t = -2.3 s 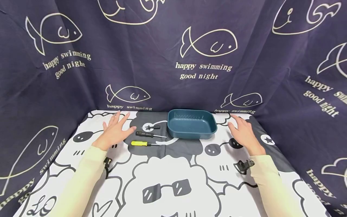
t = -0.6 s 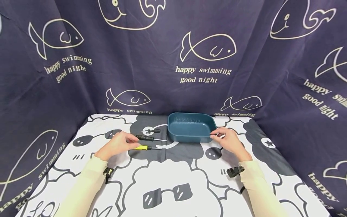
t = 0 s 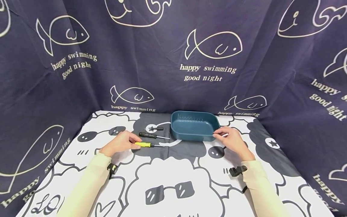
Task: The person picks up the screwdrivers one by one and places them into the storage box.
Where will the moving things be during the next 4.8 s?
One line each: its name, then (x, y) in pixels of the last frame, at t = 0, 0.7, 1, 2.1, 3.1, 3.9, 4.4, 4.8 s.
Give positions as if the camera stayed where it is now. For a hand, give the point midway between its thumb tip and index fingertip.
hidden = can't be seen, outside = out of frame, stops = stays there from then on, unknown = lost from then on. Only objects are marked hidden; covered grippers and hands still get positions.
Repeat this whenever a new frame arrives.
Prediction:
yellow-handled screwdriver: (149, 145) (149, 145) (149, 144) (155, 132) (177, 119) (189, 117) (192, 116) (192, 115)
left hand: (143, 146) (142, 147) (142, 146) (148, 134) (171, 122) (183, 120) (187, 120) (188, 119)

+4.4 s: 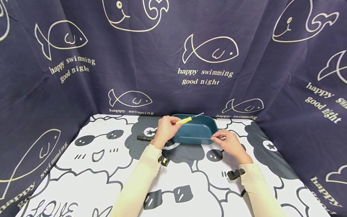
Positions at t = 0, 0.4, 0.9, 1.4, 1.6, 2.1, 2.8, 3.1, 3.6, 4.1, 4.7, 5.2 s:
yellow-handled screwdriver: (190, 119) (190, 118) (191, 118) (192, 120) (192, 121) (193, 124) (195, 126) (196, 128) (195, 128) (194, 130) (197, 134) (197, 134)
left hand: (185, 123) (185, 122) (187, 122) (188, 123) (188, 124) (189, 127) (192, 128) (192, 129) (192, 130) (191, 130) (193, 125) (189, 122)

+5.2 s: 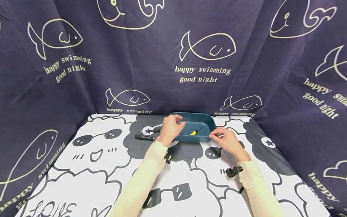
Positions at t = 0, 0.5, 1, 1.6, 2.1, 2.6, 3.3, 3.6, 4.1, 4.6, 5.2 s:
long black-handled screwdriver: (150, 139) (150, 139) (150, 139) (150, 139) (150, 139) (150, 139) (146, 138) (145, 138) (144, 138) (144, 136) (142, 132)
left hand: (187, 120) (173, 122) (163, 124) (151, 124) (144, 127) (144, 131) (145, 136) (144, 137) (144, 137) (144, 135) (142, 132)

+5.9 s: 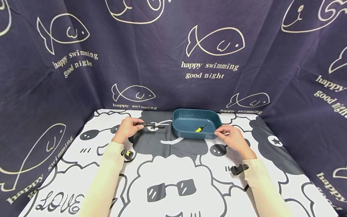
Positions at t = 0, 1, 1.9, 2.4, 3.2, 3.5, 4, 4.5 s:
long black-handled screwdriver: (152, 125) (155, 119) (157, 115) (158, 114) (162, 111) (163, 111) (166, 111) (168, 113)
left hand: (146, 125) (149, 119) (151, 116) (152, 116) (155, 113) (157, 113) (159, 113) (161, 114)

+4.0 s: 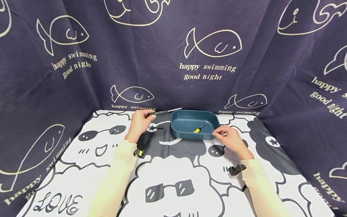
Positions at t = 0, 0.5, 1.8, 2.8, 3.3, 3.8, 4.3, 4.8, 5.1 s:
long black-handled screwdriver: (164, 112) (166, 113) (172, 115) (180, 116) (183, 117) (186, 117) (189, 117) (191, 117) (192, 117)
left hand: (158, 114) (160, 115) (167, 118) (175, 118) (177, 118) (181, 119) (184, 118) (187, 118) (188, 118)

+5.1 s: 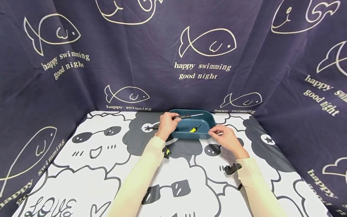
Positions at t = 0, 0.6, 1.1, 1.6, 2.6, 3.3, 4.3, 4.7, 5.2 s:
long black-handled screwdriver: (188, 116) (188, 117) (190, 117) (189, 126) stops
left hand: (184, 117) (184, 117) (186, 117) (184, 116) (171, 112) (163, 115) (156, 120) (155, 120) (153, 122)

